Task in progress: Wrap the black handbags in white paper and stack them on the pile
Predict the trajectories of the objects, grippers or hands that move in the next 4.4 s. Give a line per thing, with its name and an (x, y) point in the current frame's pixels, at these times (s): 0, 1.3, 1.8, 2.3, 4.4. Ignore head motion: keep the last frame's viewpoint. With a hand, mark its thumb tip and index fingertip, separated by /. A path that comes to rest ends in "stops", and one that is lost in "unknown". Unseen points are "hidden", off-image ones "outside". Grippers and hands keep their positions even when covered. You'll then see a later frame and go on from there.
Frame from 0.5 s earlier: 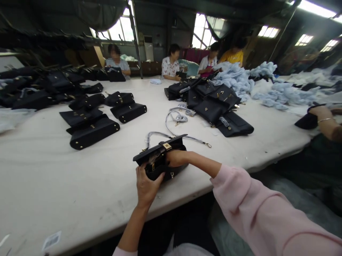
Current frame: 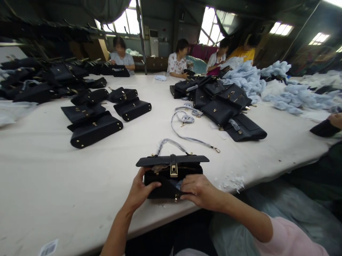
black handbag with gold clasp: (172, 178) (179, 172) (178, 173) (180, 180) (171, 179)
left hand: (159, 180)/(151, 167) (178, 186)/(155, 162) (170, 177)/(155, 165) (169, 181)/(161, 171) unknown
right hand: (180, 193)/(184, 193) (189, 188)/(204, 167) (195, 174)/(200, 173) (197, 187)/(201, 174) (178, 170)/(174, 168)

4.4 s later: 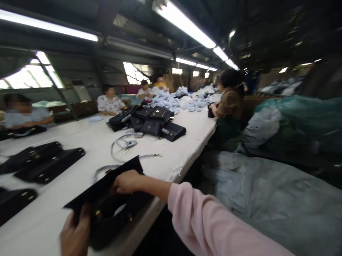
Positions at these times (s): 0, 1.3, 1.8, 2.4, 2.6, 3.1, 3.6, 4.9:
black handbag with gold clasp: (112, 208) (120, 201) (119, 202) (120, 202) (120, 200) (118, 196) (119, 197) (118, 212)
right hand: (117, 193)/(113, 195) (133, 193)/(139, 176) (139, 182)/(143, 184) (141, 183)/(144, 182) (141, 191)/(144, 181) (138, 196)/(143, 182) (140, 201)/(144, 172) (141, 205)/(145, 188)

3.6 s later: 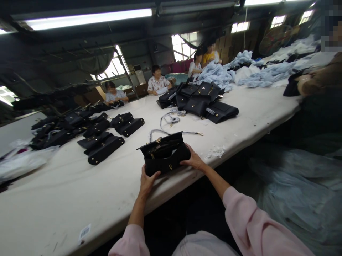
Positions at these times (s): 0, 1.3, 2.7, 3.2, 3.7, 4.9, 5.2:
black handbag with gold clasp: (166, 155) (166, 165) hidden (161, 169) (162, 172) (159, 160) (161, 160)
left hand: (159, 170)/(148, 163) (157, 175)/(149, 172) unknown
right hand: (180, 163)/(185, 143) (181, 166)/(184, 155) unknown

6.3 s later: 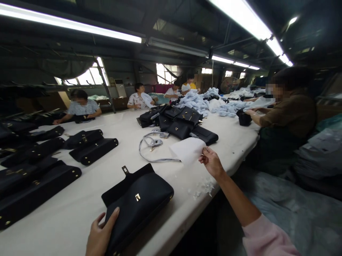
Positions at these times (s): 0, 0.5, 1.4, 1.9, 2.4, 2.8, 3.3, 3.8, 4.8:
black handbag with gold clasp: (139, 205) (143, 193) stops
white wrapping paper sheet: (188, 151) outside outside outside (139, 207) (140, 204) (139, 202) (140, 199) (145, 194)
left hand: (118, 206)/(105, 214) outside outside outside/(129, 251) (119, 209)/(115, 209) (118, 207)/(112, 205) (146, 210)/(144, 196) (148, 218)/(144, 195) (139, 212)/(141, 195)
right hand: (202, 148)/(202, 150) (187, 230)/(185, 234) outside/(177, 251) (148, 254)/(155, 246) (148, 179)/(150, 179) (148, 184)/(149, 173) (147, 182)/(148, 173) (148, 178)/(149, 174) (158, 179)/(160, 168)

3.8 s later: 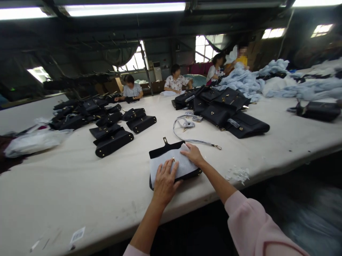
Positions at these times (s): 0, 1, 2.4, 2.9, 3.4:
white wrapping paper sheet: (174, 164) (178, 162) (188, 160) (194, 161) (172, 164)
left hand: (179, 179)/(178, 161) (173, 172)/(176, 161) unknown
right hand: (181, 151)/(182, 148) (190, 154)/(192, 146) (198, 158)/(197, 156) (198, 161)/(195, 157) (198, 159)/(194, 158)

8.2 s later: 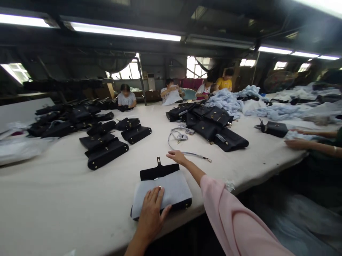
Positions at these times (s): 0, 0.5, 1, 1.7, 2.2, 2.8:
black handbag with gold clasp: (161, 191) (160, 196) (160, 200) (162, 198) stops
white wrapping paper sheet: (162, 192) (160, 198) (161, 200) stops
left hand: (168, 204)/(164, 188) (168, 205)/(164, 189) (167, 207)/(166, 193) (163, 205)/(161, 199) (159, 192)/(161, 189) (159, 194)/(161, 192)
right hand: (168, 156)/(168, 153) (156, 175)/(156, 177) (159, 192)/(155, 192) (161, 193)/(157, 189) (162, 194)/(158, 186) (160, 186)/(162, 184)

